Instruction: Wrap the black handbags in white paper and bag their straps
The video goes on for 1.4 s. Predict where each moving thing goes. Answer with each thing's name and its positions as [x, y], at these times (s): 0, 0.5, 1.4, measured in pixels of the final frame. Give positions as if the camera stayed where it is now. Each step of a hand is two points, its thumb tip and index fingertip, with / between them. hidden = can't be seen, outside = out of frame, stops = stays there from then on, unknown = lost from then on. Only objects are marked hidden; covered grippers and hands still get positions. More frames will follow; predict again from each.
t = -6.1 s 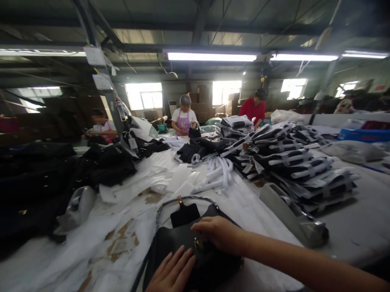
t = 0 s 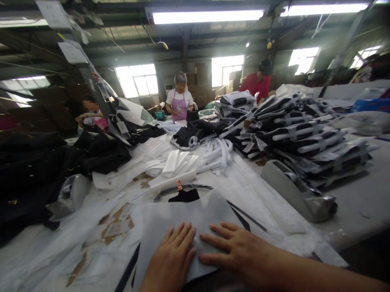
left hand: [194, 244]/[198, 227] [195, 247]/[197, 228] [192, 253]/[193, 234]
right hand: [226, 276]/[200, 259] [205, 232]/[207, 238] [202, 246]/[196, 248]

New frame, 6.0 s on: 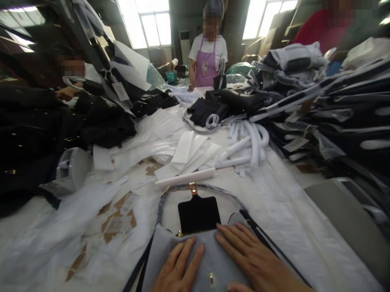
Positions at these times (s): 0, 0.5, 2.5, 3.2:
black handbag with gold clasp: [206, 255] [207, 275] [209, 278] [207, 274]
white wrapping paper sheet: [204, 261] [212, 280] [204, 288] [200, 281]
left hand: [203, 287]/[203, 250] outside/[206, 260] outside/[200, 285] outside
right hand: [231, 287]/[216, 239] [201, 211]/[196, 195] outside/[202, 275] [216, 288]/[208, 279]

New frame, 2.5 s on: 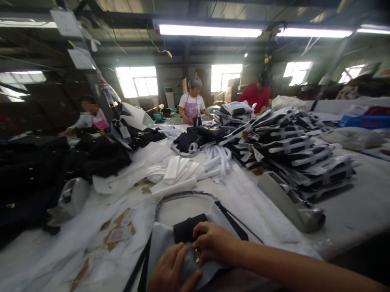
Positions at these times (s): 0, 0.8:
left hand: [195, 270]/[189, 250] [197, 272]/[202, 263]
right hand: [197, 266]/[191, 249] [201, 254]/[196, 253]

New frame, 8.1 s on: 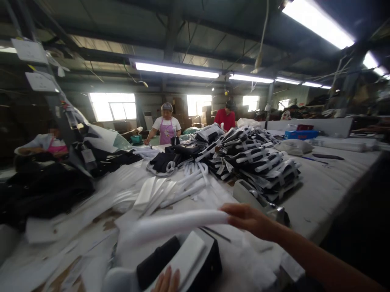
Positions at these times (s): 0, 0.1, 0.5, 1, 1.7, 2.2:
black handbag with gold clasp: hidden [171, 277] [165, 283] [162, 289] stops
flat white foam pad: hidden [178, 264] [175, 271] [162, 289] stops
white foam tube: [177, 222] outside outside outside outside outside
right hand: [224, 222]/[215, 220] [238, 275]/[228, 270] outside [208, 281]/[191, 275] [225, 280]/[216, 269] outside/[212, 285]

